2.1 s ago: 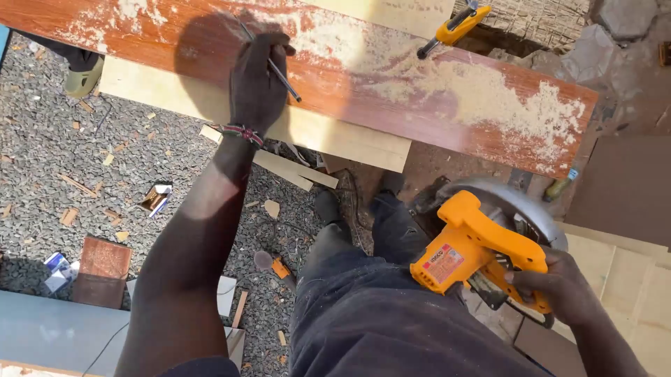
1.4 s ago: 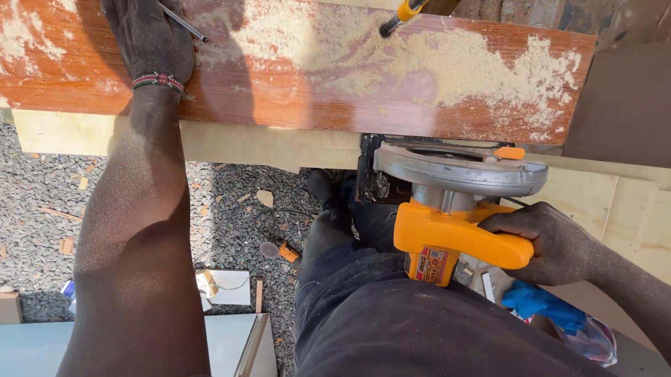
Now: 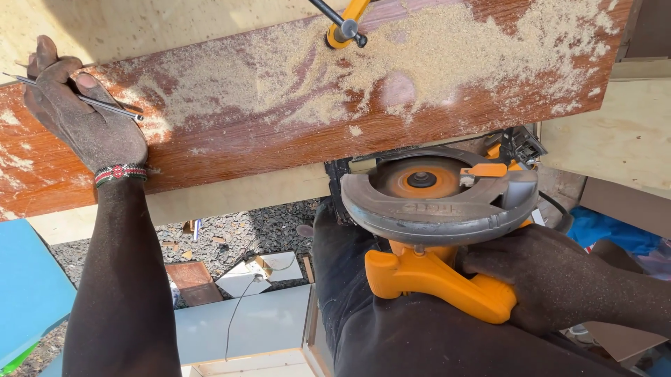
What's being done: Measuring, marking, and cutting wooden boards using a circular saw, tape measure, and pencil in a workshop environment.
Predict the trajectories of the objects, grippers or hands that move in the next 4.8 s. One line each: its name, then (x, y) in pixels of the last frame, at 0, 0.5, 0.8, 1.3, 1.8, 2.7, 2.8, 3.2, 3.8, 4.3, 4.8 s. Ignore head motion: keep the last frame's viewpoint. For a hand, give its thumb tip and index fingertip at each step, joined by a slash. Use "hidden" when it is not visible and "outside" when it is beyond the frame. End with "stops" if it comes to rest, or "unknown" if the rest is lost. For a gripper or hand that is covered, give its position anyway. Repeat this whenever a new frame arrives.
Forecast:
orange circular saw: (440, 222) (434, 223) (420, 224) (384, 229) (329, 245) (263, 253) (260, 254) (270, 248) (252, 254) (185, 273) (173, 267)
silver pen: (79, 97) (79, 96) (79, 96) (83, 93) (90, 87) (102, 84) (98, 85) outside (34, 117) outside outside
left hand: (78, 79)/(83, 67) (78, 85)/(56, 49) (72, 80)/(79, 67) (85, 75)/(82, 71) (97, 73)/(87, 65) (110, 75)/(94, 61) (109, 77)/(94, 62) outside (16, 93)/outside (14, 97)/outside (18, 93)/outside
right hand: (485, 297)/(483, 284) (478, 301)/(473, 287) (460, 301)/(450, 283) (419, 300)/(415, 285) (355, 314)/(352, 297) (297, 315)/(299, 306) (297, 317)/(296, 308) (293, 310)/(301, 297) (284, 310)/(279, 298) (212, 326)/(211, 312) (196, 329)/(199, 305)

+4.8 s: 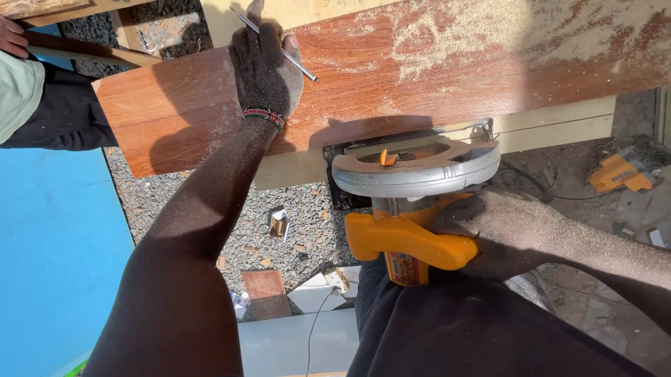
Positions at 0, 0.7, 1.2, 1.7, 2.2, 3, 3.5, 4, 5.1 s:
orange circular saw: (412, 201) (370, 206) (337, 209) (309, 208) (282, 205) (260, 219) (379, 212) (543, 177) (510, 82)
silver pen: (276, 46) (278, 46) (284, 48) (282, 46) (283, 42) (284, 36) (270, 32) (312, 96) (446, 118)
narrow pale plywood strip: hidden hidden hidden hidden hidden hidden (380, 147) (380, 147) (412, 118)
left hand: (290, 41)/(280, 40) (289, 39)/(279, 38) (298, 43)/(278, 19) (290, 38)/(285, 37) (291, 36)/(284, 35) (296, 28)/(288, 24) (277, 32)/(268, 8) (311, 87)/(278, 69) (433, 116)/(443, 111)
right hand: (445, 262)/(437, 242) (400, 268)/(398, 253) (360, 269)/(352, 281) (343, 275)/(340, 265) (295, 277)/(307, 263) (248, 300)/(241, 292) (386, 265)/(383, 255) (560, 206)/(538, 188) (513, 110)/(519, 97)

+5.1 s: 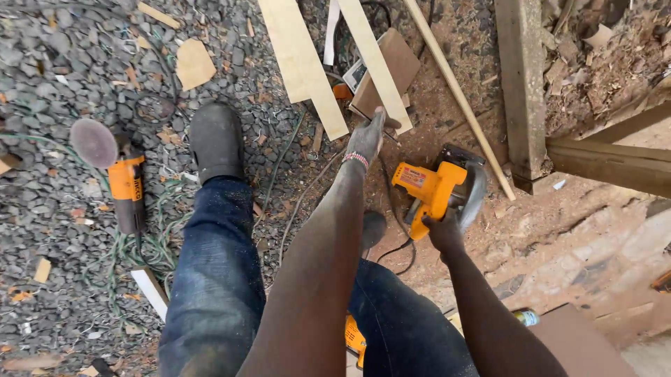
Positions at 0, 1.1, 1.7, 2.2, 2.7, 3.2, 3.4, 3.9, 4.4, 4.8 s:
silver pen: (382, 128) (382, 52) (548, 338) outside hidden hidden hidden outside hidden hidden
narrow pale plywood strip: (374, 61) (345, 61) stops
left hand: (384, 104)/(387, 119) (376, 154)/(395, 136) (379, 231)/(376, 227) unknown
right hand: (419, 216)/(435, 212) (371, 49)/(354, 56) (523, 316)/(489, 301) outside unknown

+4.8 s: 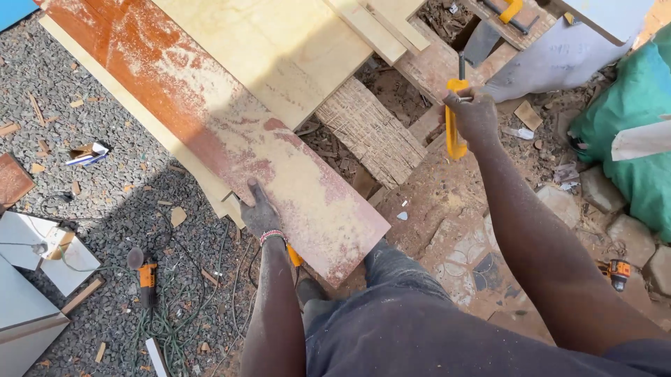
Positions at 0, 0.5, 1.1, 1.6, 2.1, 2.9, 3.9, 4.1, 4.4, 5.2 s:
silver pen: (461, 98) (448, 61) outside outside (268, 134) (290, 133) (266, 107) (247, 137) (262, 116) (296, 90)
yellow C-clamp: (457, 115) (455, 73) (449, 73) stops
long reddish-brown board: (231, 131) (252, 133) (302, 107) (339, 71) stops
orange and black tape measure: hidden outside outside outside (225, 136) (263, 138) (257, 123) (243, 153) (257, 133) (285, 108)
left hand: (252, 175)/(247, 195) (276, 184)/(277, 177) (330, 148)/(327, 173) (295, 143)/(271, 140) (214, 258)/(171, 262) (260, 74)/(214, 63) (252, 128)/(250, 131) (244, 164)/(234, 167) (217, 191)/(216, 193) (311, 146)/(276, 117)
right hand: (442, 90)/(451, 96) (426, 73)/(432, 54) outside outside (240, 139)/(241, 124) (267, 153)/(272, 136) (267, 151)/(249, 126) (250, 173)/(233, 154) (261, 153)/(248, 133) (294, 124)/(284, 106)

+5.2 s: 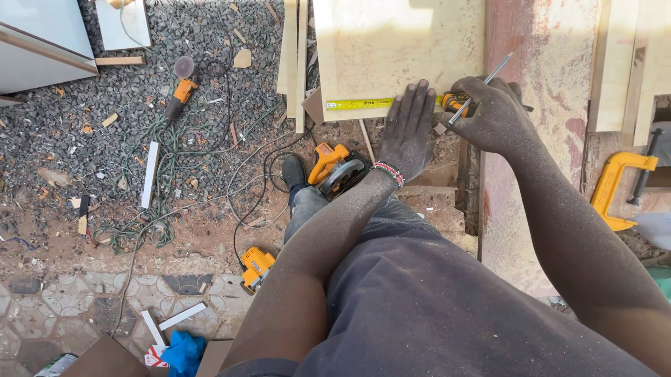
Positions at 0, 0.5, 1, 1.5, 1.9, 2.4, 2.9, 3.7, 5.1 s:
silver pen: (480, 89) (473, 90) (468, 98) (404, 122) (403, 121) (402, 120) (408, 115) (487, 107) outside
orange and black tape measure: (457, 103) (450, 103) (449, 105) (468, 105) (469, 102) (469, 100) (475, 101) (459, 98) outside
left hand: (431, 141)/(433, 93) (424, 143)/(424, 94) (423, 131)/(432, 97) (417, 136)/(424, 104) (389, 155)/(391, 124) (380, 175)/(379, 145) (426, 151)/(425, 118) (424, 151)/(431, 98) outside
right hand: (444, 119)/(451, 90) (434, 115)/(443, 93) (441, 78)/(427, 70) (377, 115)/(377, 107) (376, 116)/(372, 110) (375, 116)/(370, 112) (381, 115)/(378, 110) (459, 118)/(464, 83) outside

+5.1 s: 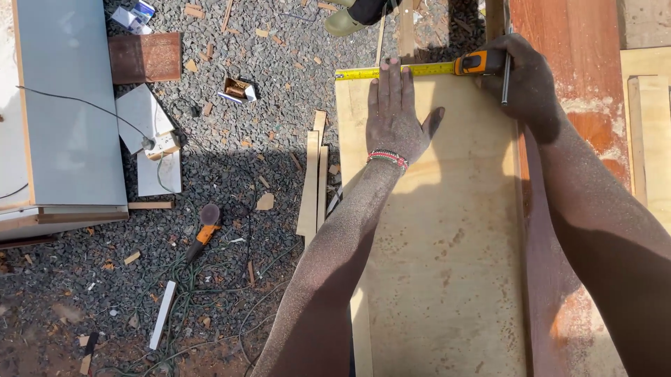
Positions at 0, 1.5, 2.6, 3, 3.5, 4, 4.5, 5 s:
silver pen: (506, 75) (413, 52) (414, 50) (467, 51) (486, 108) outside outside hidden
long reddish-brown board: (582, 272) (582, 272) (582, 272) (582, 272) (582, 272) (582, 272) (582, 272) (503, 246)
orange and black tape measure: (480, 63) (479, 47) (481, 46) (499, 46) (481, 92) outside outside outside
left hand: (444, 110)/(407, 68) (421, 90)/(441, 70) (457, 117)/(448, 99) (488, 117)/(458, 64) (484, 134)/(450, 79) (481, 329)/(444, 260) outside/(486, 364) outside
right hand: (479, 81)/(487, 55) (377, 70)/(376, 70) (375, 71)/(376, 71) (436, 27)/(425, 27) (464, 94)/(475, 78) outside outside outside

